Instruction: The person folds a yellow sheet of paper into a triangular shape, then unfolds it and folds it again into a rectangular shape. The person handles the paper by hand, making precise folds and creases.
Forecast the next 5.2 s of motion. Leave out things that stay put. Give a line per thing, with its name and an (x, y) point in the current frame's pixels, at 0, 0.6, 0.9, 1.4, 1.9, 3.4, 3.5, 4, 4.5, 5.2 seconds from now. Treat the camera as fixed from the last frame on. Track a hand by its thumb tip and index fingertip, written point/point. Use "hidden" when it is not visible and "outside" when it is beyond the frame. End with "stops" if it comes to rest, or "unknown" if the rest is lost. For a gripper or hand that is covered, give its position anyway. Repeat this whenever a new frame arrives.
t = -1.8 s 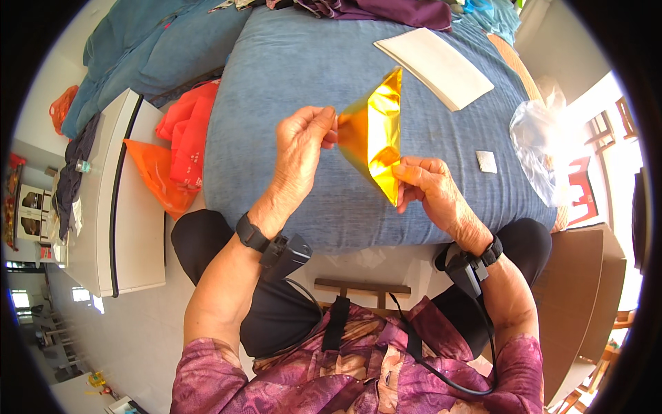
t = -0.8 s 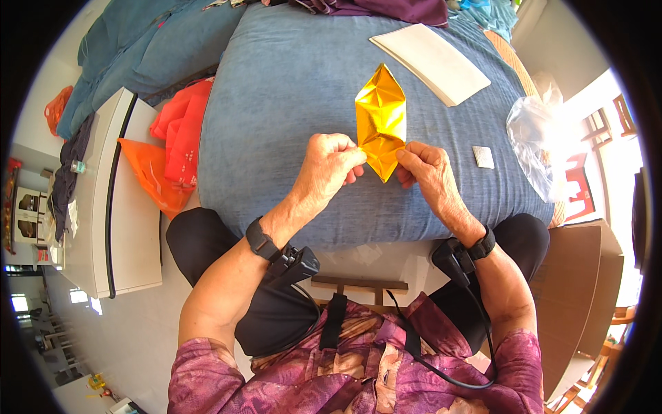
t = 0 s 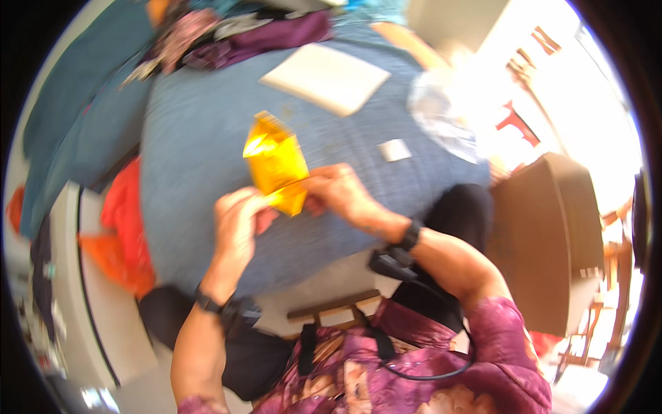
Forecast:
folded gold paper ingot: (276, 162) (307, 88) (551, 88) hidden hidden (504, 163) stops
large open cardboard box: (545, 240) (545, 240) (545, 240) (545, 240) (545, 240) (553, 250) (554, 249) (553, 235) (552, 223) (549, 220)
left hand: (262, 197)/(268, 210) (251, 188)/(255, 197) (248, 186)/(252, 196) (254, 188)/(259, 197) (254, 194)/(259, 201) (239, 192)/(239, 200) (236, 191)/(237, 200) (234, 191)/(236, 200) (227, 190)/(227, 198) (234, 193)/(236, 200)
right hand: (305, 184)/(303, 198) (369, 120)/(357, 136) (562, 123)/(550, 114) (545, 147)/(550, 139) (412, 118)/(407, 106) (562, 269)/(575, 254) (562, 266)/(574, 252) (564, 238)/(576, 224) (572, 216)/(581, 204) (573, 214)/(582, 198)

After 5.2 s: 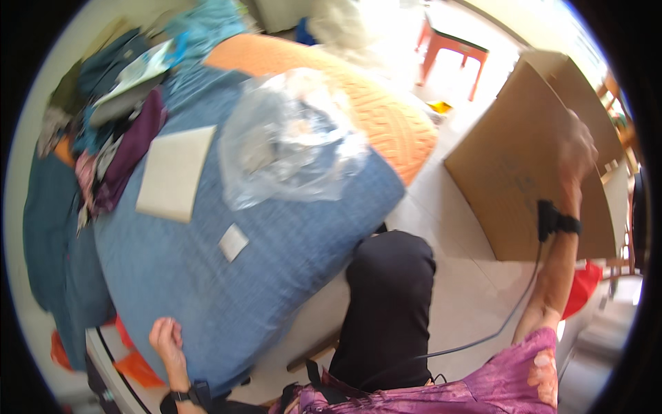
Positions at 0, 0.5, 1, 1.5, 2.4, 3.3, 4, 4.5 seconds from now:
large open cardboard box: (536, 160) (533, 188) (520, 216) (513, 227) (505, 264) stops
gold foil sheet with white back: (174, 173) (174, 173) (174, 173) (174, 173) (172, 176) (168, 179) (177, 300) (170, 297)
left hand: (167, 319)/(172, 323) (174, 314)/(180, 317) (187, 264)/(176, 262) (188, 206)/(188, 201) (180, 212)/(182, 213) (182, 213)/(182, 211) (174, 340)/(172, 336) (173, 335)/(171, 333)
right hand: (566, 135)/(571, 108) (574, 166)/(580, 140) (559, 247)/(570, 221) (539, 271)/(554, 246) (301, 288)/(255, 280) (210, 226)/(199, 205) (239, 245)/(202, 246) (236, 308)/(200, 298)

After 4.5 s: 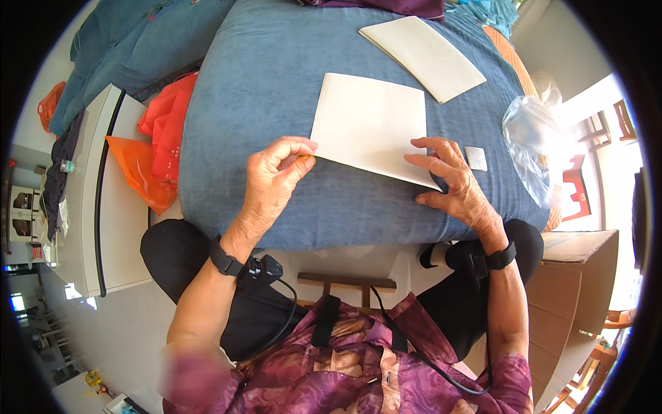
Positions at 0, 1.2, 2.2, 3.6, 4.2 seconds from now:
left hand: (312, 158)/(313, 153) (307, 158)/(301, 153) (311, 150)/(298, 155) (314, 150)/(299, 158) (315, 153)/(300, 163)
right hand: (423, 198)/(408, 160) (409, 160)/(408, 153) (410, 154)/(423, 156) (415, 157)/(428, 136) (419, 160)/(433, 136)

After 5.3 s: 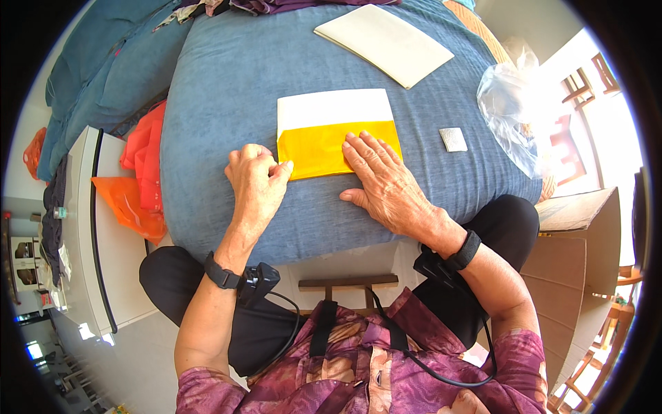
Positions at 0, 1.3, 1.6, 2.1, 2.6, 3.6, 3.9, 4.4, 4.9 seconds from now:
gold foil sheet with white back: (337, 132) (337, 128) (337, 125) (323, 129) stops
left hand: (288, 166)/(275, 178) (284, 158)/(273, 167) (289, 146)/(274, 134) (349, 179)/(318, 132) (347, 178)/(317, 133) (336, 175)/(316, 133) (332, 168)/(316, 134) (328, 167)/(317, 135) (318, 167)/(315, 135)
right hand: (343, 196)/(350, 146) (345, 192)/(346, 146) (344, 192)/(346, 147) (340, 189)/(336, 147) (340, 189)/(336, 145) (341, 180)/(342, 139) (344, 168)/(342, 142) (347, 161)/(343, 142) (358, 162)/(350, 130)

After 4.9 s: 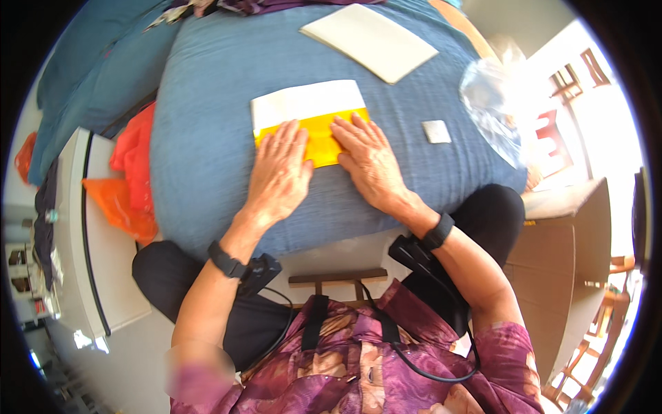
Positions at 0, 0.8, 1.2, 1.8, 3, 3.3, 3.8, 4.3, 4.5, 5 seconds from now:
left hand: (305, 161)/(301, 130) (309, 162)/(301, 130) (302, 161)/(289, 125) (258, 172)/(244, 131) (284, 143)/(287, 117) (284, 142)/(283, 116) (279, 137)/(278, 133) (273, 156)/(276, 158) (279, 161)/(280, 163) (281, 169)/(277, 165)
right hand: (344, 155)/(335, 125) (334, 186)/(331, 142) (335, 194)/(335, 145) (336, 190)/(335, 144) (337, 133)/(331, 109) (340, 133)/(331, 103) (343, 126)/(345, 119) (352, 140)/(354, 139) (352, 149)/(356, 146) (357, 151)/(362, 147)

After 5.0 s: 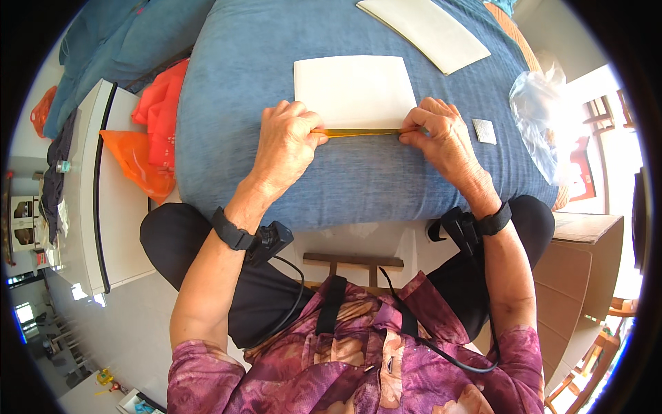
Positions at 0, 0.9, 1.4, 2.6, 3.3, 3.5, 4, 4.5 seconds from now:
gold foil sheet with white back: (353, 95) (356, 91) (357, 91) (360, 89) (360, 87) stops
left hand: (322, 138)/(318, 133) (312, 125)/(312, 122) (307, 124)/(299, 125) (305, 121)/(300, 121) (306, 120)/(299, 120) (303, 119)/(297, 120) (305, 114)/(295, 119) (305, 110)/(296, 113)
right hand: (404, 134)/(410, 131) (407, 128)/(409, 121) (418, 124)/(422, 120) stops

